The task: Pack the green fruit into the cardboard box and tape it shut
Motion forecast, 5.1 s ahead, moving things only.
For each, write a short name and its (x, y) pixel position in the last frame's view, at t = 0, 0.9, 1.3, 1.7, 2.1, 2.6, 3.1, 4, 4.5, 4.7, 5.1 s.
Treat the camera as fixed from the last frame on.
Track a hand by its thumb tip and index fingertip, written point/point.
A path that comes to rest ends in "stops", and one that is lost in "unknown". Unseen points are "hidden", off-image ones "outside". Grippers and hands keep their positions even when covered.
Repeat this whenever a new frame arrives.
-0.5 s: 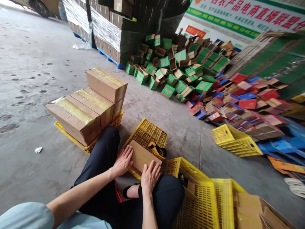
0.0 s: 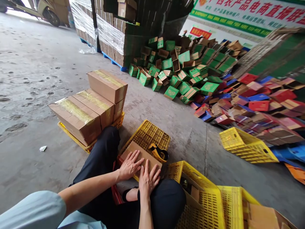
left hand: (139, 167)/(144, 159) (131, 151)/(132, 146) (130, 151)/(131, 146) (127, 148)/(130, 145) (123, 146)/(129, 145) (131, 159)/(131, 148) (144, 180)/(146, 165) (143, 184)/(146, 165) (148, 190)/(157, 177) (151, 185)/(157, 174) (140, 168)/(144, 159)
right hand: (143, 167)/(148, 161) (134, 160)/(137, 154) (133, 156)/(135, 152) (133, 159)/(135, 153) (123, 159)/(128, 151) (144, 172)/(153, 169) (157, 172)/(159, 169) (157, 178)/(157, 173) (156, 179)/(152, 174) (156, 179)/(152, 173) (157, 178)/(155, 173)

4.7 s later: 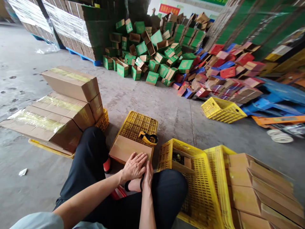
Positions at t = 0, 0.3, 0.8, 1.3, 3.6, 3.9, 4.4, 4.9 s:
small taped brown cardboard box: (132, 153) (132, 154) (133, 150) (133, 151) (147, 158) (129, 152) (129, 153) (130, 154)
left hand: (144, 168)/(148, 157) (131, 156)/(134, 147) (120, 147)/(119, 138) (114, 142)/(119, 137) (139, 159)/(138, 143) (138, 166)/(139, 146) (149, 178)/(148, 154) (150, 173)/(151, 157)
right hand: (149, 161)/(145, 157) (149, 161)/(148, 156) (137, 155)/(143, 150) (116, 148)/(119, 140) (159, 164)/(160, 156) unknown

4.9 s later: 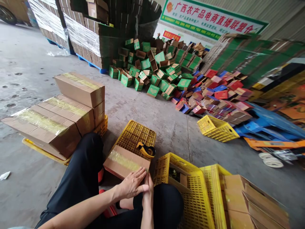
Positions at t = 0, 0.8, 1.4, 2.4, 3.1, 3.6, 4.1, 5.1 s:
small taped brown cardboard box: (127, 165) (125, 164) (133, 165) stops
left hand: (146, 188)/(148, 171) (115, 158)/(114, 148) (128, 170)/(126, 155) (128, 170)/(126, 155) (132, 173)/(133, 162) (129, 174)/(129, 159) (126, 171)/(127, 156) (120, 173)/(122, 159)

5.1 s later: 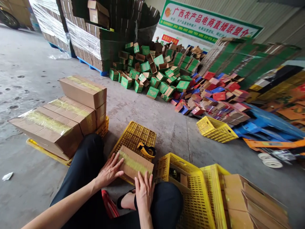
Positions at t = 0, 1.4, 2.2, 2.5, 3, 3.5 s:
left hand: (123, 172)/(124, 158) (129, 171)/(127, 156) (128, 167)/(131, 159) (128, 164)/(131, 157) (125, 161)/(129, 154) (126, 159)/(127, 151)
right hand: (135, 178)/(138, 172) (132, 173)/(137, 165) (133, 165)/(132, 159) (131, 163)/(132, 156) (133, 165)/(135, 158) (141, 167)/(145, 161)

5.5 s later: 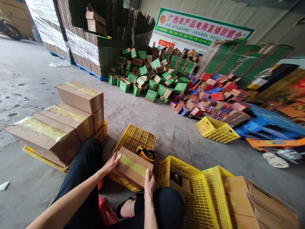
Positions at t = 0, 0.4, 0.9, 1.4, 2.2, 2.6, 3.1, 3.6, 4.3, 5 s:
small taped brown cardboard box: (132, 168) (133, 168) (133, 169) (133, 164) (137, 165) (144, 169) (138, 167) (136, 164) (137, 165) (143, 170)
right hand: (147, 167)/(150, 166) (146, 169)/(149, 167) (147, 170)/(147, 171) (147, 169)/(147, 166) (136, 166)/(145, 159) (153, 172)/(156, 166) (145, 172)/(151, 165) (134, 170)/(142, 159) (126, 163)/(129, 152) (141, 171)/(147, 159)

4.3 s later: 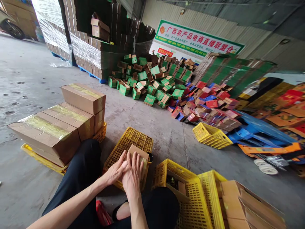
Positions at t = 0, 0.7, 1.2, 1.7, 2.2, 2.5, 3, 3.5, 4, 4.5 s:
small taped brown cardboard box: (136, 165) (142, 171) (137, 171) (132, 170) stops
left hand: (126, 161)/(126, 151) (128, 163)/(129, 164) (122, 159)/(120, 158) (119, 169)/(119, 158) (120, 172)/(120, 158) (123, 182)/(126, 165) (121, 186)/(127, 171) (122, 183)/(129, 165) (121, 183)/(130, 164) (121, 177)/(122, 157)
right hand: (126, 164)/(128, 153) (140, 171)/(146, 160) (152, 178)/(155, 169) (140, 183)/(149, 176) (132, 184)/(144, 175) (130, 185)/(139, 175) (126, 184)/(129, 173) (126, 179)/(130, 168) (124, 178)/(131, 165) (139, 177)/(149, 171)

